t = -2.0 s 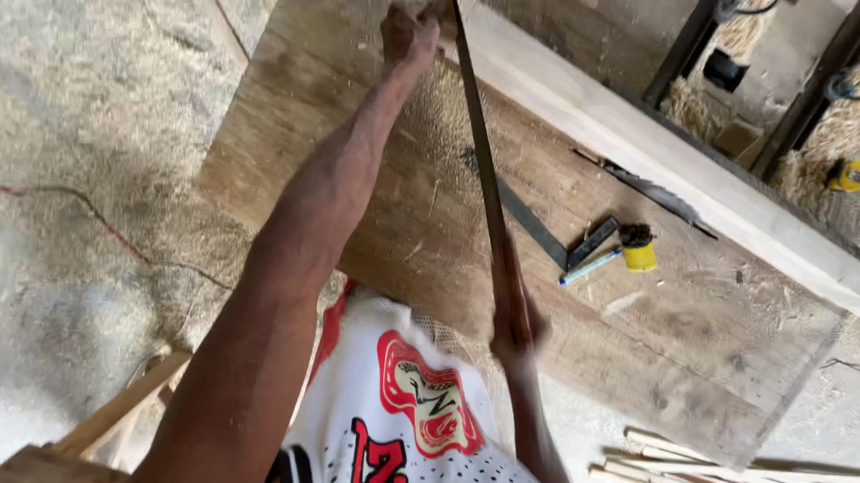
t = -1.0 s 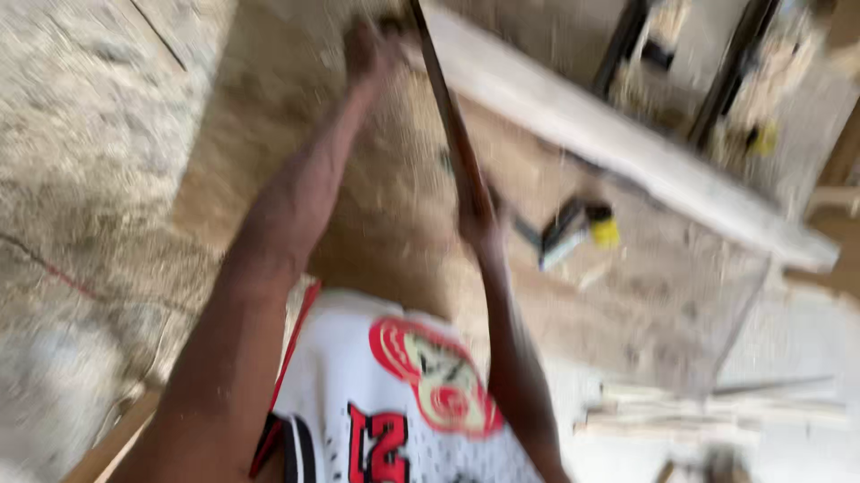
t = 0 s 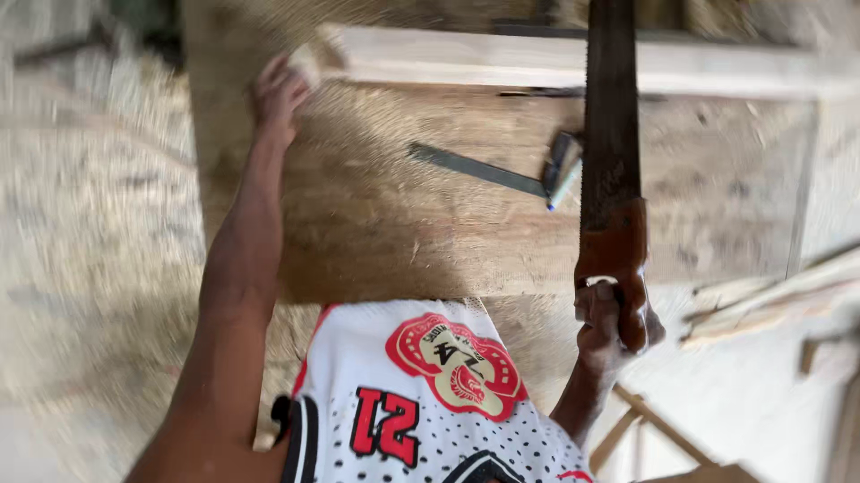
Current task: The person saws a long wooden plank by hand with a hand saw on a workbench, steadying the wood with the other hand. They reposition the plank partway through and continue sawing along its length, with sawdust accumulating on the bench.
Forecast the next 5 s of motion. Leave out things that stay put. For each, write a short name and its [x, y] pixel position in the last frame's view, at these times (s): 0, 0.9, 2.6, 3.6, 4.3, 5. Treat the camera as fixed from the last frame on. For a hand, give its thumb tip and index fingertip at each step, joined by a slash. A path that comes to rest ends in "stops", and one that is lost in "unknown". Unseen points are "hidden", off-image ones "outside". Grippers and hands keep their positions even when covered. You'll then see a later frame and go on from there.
hand saw with wooden handle: [613, 168] [707, 340] [844, 205] [808, 188] [816, 139] [814, 151]
long pale wooden plank: [571, 62] [571, 62] outside outside outside [838, 93]
small wooden offcut: [308, 64] [337, 100] hidden hidden hidden hidden
left hand: [301, 66]/[287, 46] [569, 151]/[593, 120] [856, 53]/[803, 57] [846, 56]/[791, 70] [850, 62]/[806, 73] [780, 83]/[770, 78]
right hand: [606, 289]/[610, 269] [659, 396]/[667, 392] [814, 282]/[797, 265] [788, 272]/[781, 255] [779, 179]/[769, 170] [767, 204]/[781, 194]

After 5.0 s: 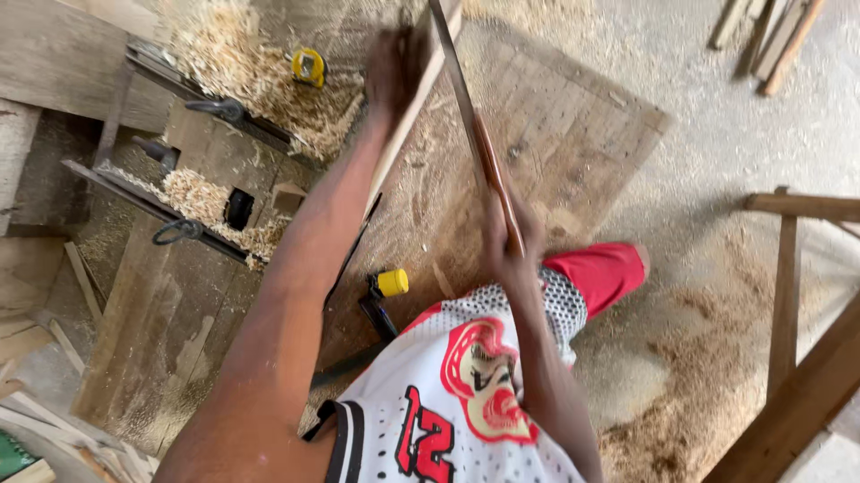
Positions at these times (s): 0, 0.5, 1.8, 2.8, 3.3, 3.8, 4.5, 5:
hand saw with wooden handle: [473, 121] [460, 76] [471, 103] [487, 174] [458, 68] [456, 55] [451, 34] [459, 93]
long pale wooden plank: [400, 131] [402, 93] [406, 81] [411, 82] [406, 83] [406, 78] [405, 77] [405, 85]
left hand: [425, 31]/[420, 27] [397, 126]/[377, 77] [393, 110]/[372, 64] [398, 121]/[377, 75] [397, 124]/[370, 76] [400, 123]/[370, 79] [396, 120]/[374, 73] [396, 131]/[367, 84]
right hand: [497, 202]/[502, 169] [469, 139]/[471, 112] [477, 156]/[470, 147] [508, 256]/[512, 224] [464, 126]/[470, 96] [470, 107]/[465, 83] [460, 84]/[456, 66] [473, 160]/[472, 131]

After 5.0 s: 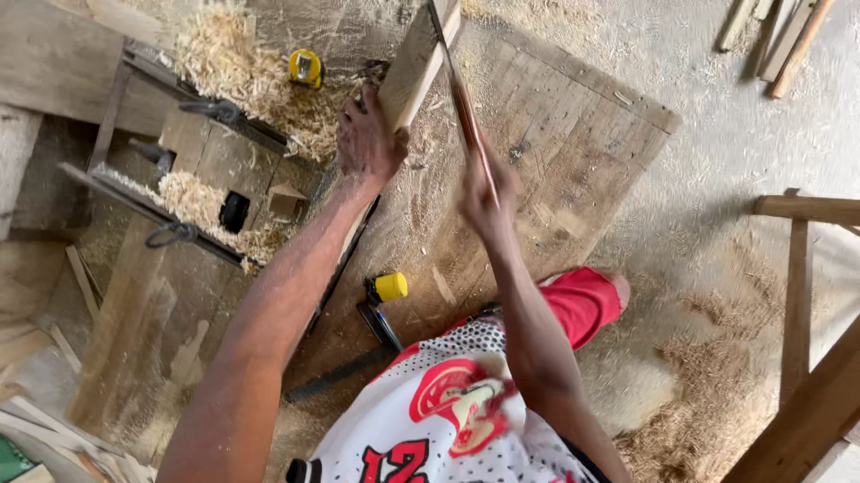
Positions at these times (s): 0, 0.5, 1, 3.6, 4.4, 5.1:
hand saw with wooden handle: [460, 94] [486, 200] [491, 210] [489, 215] [499, 179] [501, 199]
long pale wooden plank: [406, 87] [404, 90] [405, 90] [405, 88] [416, 61] [419, 66]
left hand: [397, 135]/[367, 86] [397, 132]/[365, 79] [398, 124]/[367, 68] [391, 118]/[363, 68] [408, 109]/[379, 48] [411, 114]/[385, 66]
right hand: [474, 162]/[472, 133] [514, 298]/[520, 261] [516, 310]/[518, 282] [523, 324]/[533, 284] [535, 289]/[533, 263] [531, 302]/[517, 298]

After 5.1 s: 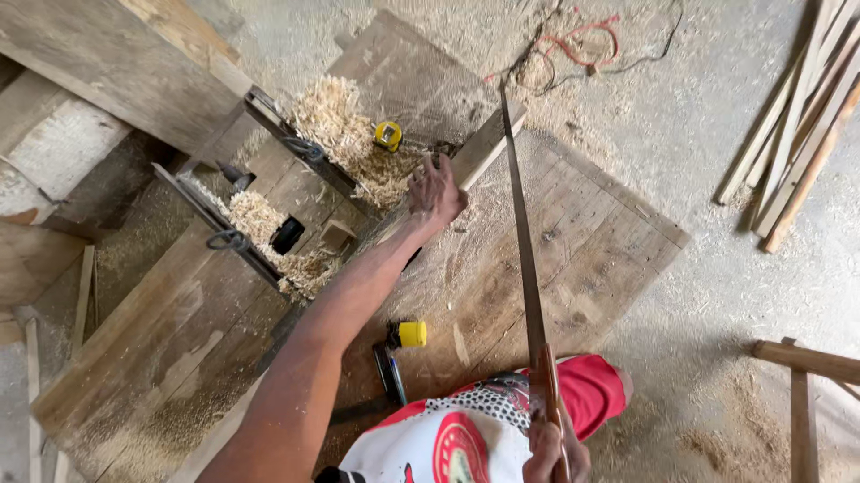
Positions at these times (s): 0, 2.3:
hand saw with wooden handle: [529, 275] [508, 142]
right hand: [545, 376]/[531, 372] [507, 171]/[510, 160]

